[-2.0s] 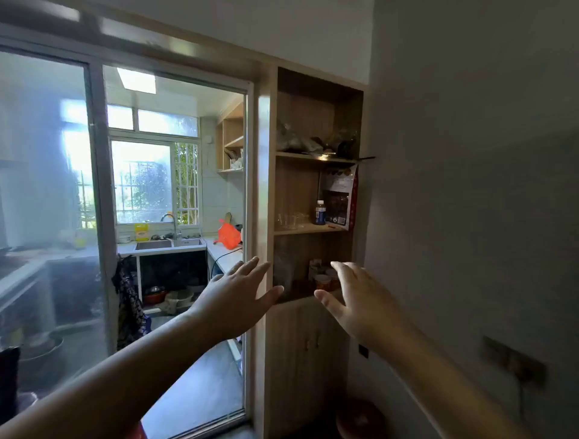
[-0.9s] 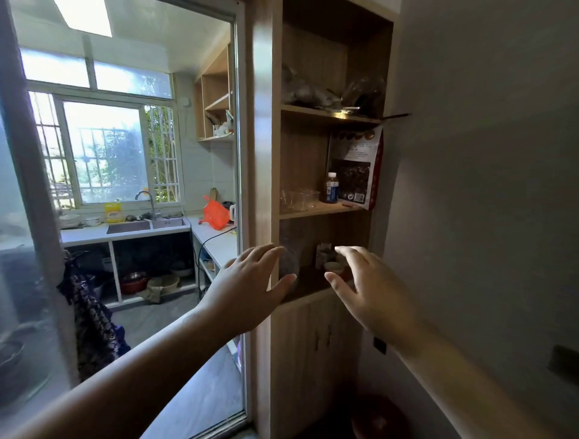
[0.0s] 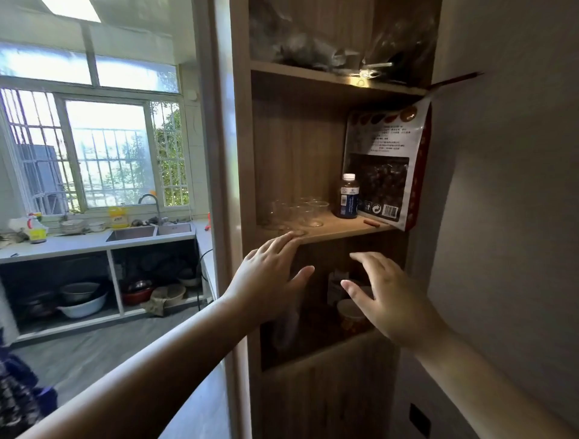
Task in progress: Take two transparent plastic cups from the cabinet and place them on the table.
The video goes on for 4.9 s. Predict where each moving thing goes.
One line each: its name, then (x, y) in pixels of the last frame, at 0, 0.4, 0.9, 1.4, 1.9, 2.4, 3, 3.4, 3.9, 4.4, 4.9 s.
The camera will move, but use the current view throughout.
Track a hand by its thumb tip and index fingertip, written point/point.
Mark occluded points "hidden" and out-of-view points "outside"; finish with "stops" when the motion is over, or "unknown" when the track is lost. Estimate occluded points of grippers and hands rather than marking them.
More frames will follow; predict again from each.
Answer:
transparent plastic cup: (293, 223) (293, 223) (293, 223) (301, 222) (304, 222) (275, 246) outside hidden hidden hidden hidden
transparent plastic cup: (317, 214) (317, 214) (317, 214) (319, 211) (324, 214) (302, 232) outside hidden hidden hidden hidden
left hand: (313, 265)/(304, 233) (309, 232)/(304, 206) (315, 223)/(311, 201) (318, 215)/(315, 211) (320, 216)/(318, 214) (293, 240)/(290, 238) outside unknown
right hand: (341, 279)/(347, 249) (324, 235)/(327, 213) (321, 215)/(319, 196) (322, 211)/(318, 201) (331, 215)/(328, 211) (312, 232)/(312, 229) outside unknown

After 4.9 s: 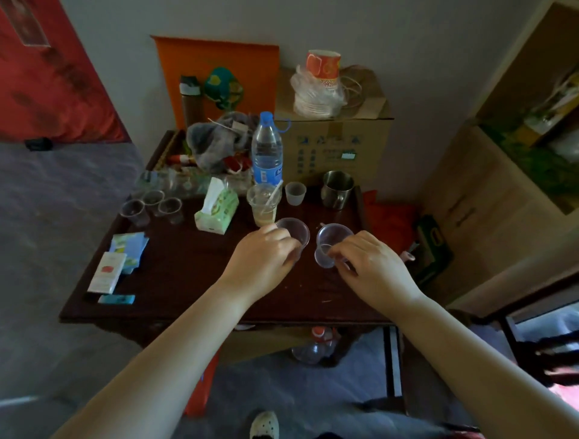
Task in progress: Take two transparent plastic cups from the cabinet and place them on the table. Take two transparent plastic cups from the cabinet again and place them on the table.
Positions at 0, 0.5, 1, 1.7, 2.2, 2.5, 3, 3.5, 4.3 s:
transparent plastic cup: (291, 237) (303, 213) (310, 217) (318, 210) hidden hidden hidden hidden hidden
transparent plastic cup: (332, 244) (335, 212) (334, 219) (336, 212) hidden hidden hidden hidden hidden
left hand: (297, 250)/(294, 253) (308, 223)/(306, 225) (311, 228)/(313, 225) (324, 213)/(325, 196) (435, 190)/(441, 147) unknown
right hand: (340, 264)/(330, 254) (341, 223)/(332, 217) (341, 230)/(332, 223) (343, 220)/(340, 209) (462, 216)/(493, 192) unknown

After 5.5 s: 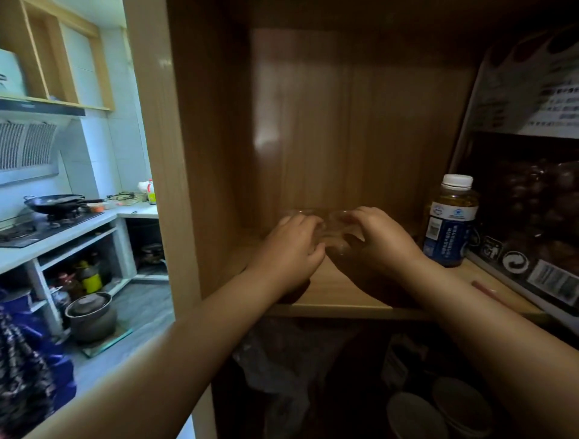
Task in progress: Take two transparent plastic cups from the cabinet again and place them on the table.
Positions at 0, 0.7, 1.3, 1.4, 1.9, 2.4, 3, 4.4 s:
transparent plastic cup: (310, 232) (310, 255) (237, 308) (187, 320) outside hidden hidden hidden
transparent plastic cup: (342, 232) (351, 247) (277, 294) (235, 307) outside hidden hidden hidden
left hand: (327, 239)/(325, 215) (321, 250)/(321, 249) (248, 296)/(242, 295) (197, 304)/(183, 310) outside unknown
right hand: (341, 235)/(334, 213) (355, 251)/(348, 240) (286, 295)/(289, 288) (247, 302)/(251, 301) outside unknown

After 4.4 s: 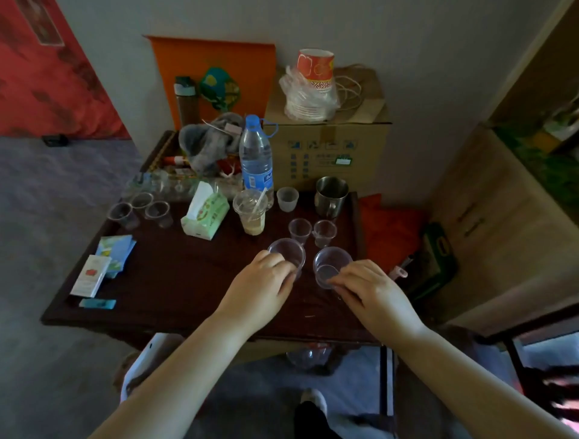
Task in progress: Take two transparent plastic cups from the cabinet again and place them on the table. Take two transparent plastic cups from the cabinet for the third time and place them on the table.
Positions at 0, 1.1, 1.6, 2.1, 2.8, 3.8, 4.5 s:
transparent plastic cup: (331, 267) (313, 251) stops
left hand: (294, 274)/(296, 271) (297, 253)/(297, 253) (298, 258)/(296, 250) (287, 265)/(290, 248) outside/(564, 363) unknown
right hand: (336, 288)/(329, 280) (316, 256)/(314, 254) (319, 258)/(314, 253) (320, 261)/(316, 250) outside unknown

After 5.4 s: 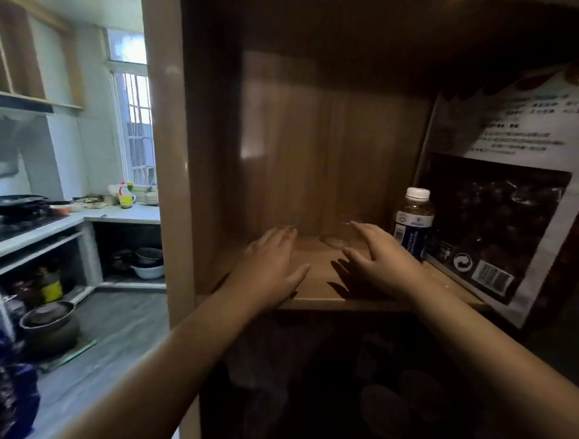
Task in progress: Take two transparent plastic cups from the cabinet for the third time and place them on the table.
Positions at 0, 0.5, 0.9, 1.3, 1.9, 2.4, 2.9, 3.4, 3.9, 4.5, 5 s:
transparent plastic cup: (286, 237) (291, 230) (299, 230) (295, 248) outside hidden hidden hidden hidden hidden hidden
transparent plastic cup: (348, 233) (343, 228) (344, 231) (345, 246) outside hidden hidden hidden hidden hidden hidden
left hand: (311, 260)/(297, 221) (304, 240)/(301, 212) (306, 237)/(305, 224) (306, 248)/(304, 248) outside unknown
right hand: (340, 245)/(348, 214) (336, 230)/(335, 210) (340, 239)/(335, 223) (341, 249)/(339, 247) outside/(2, 421) unknown

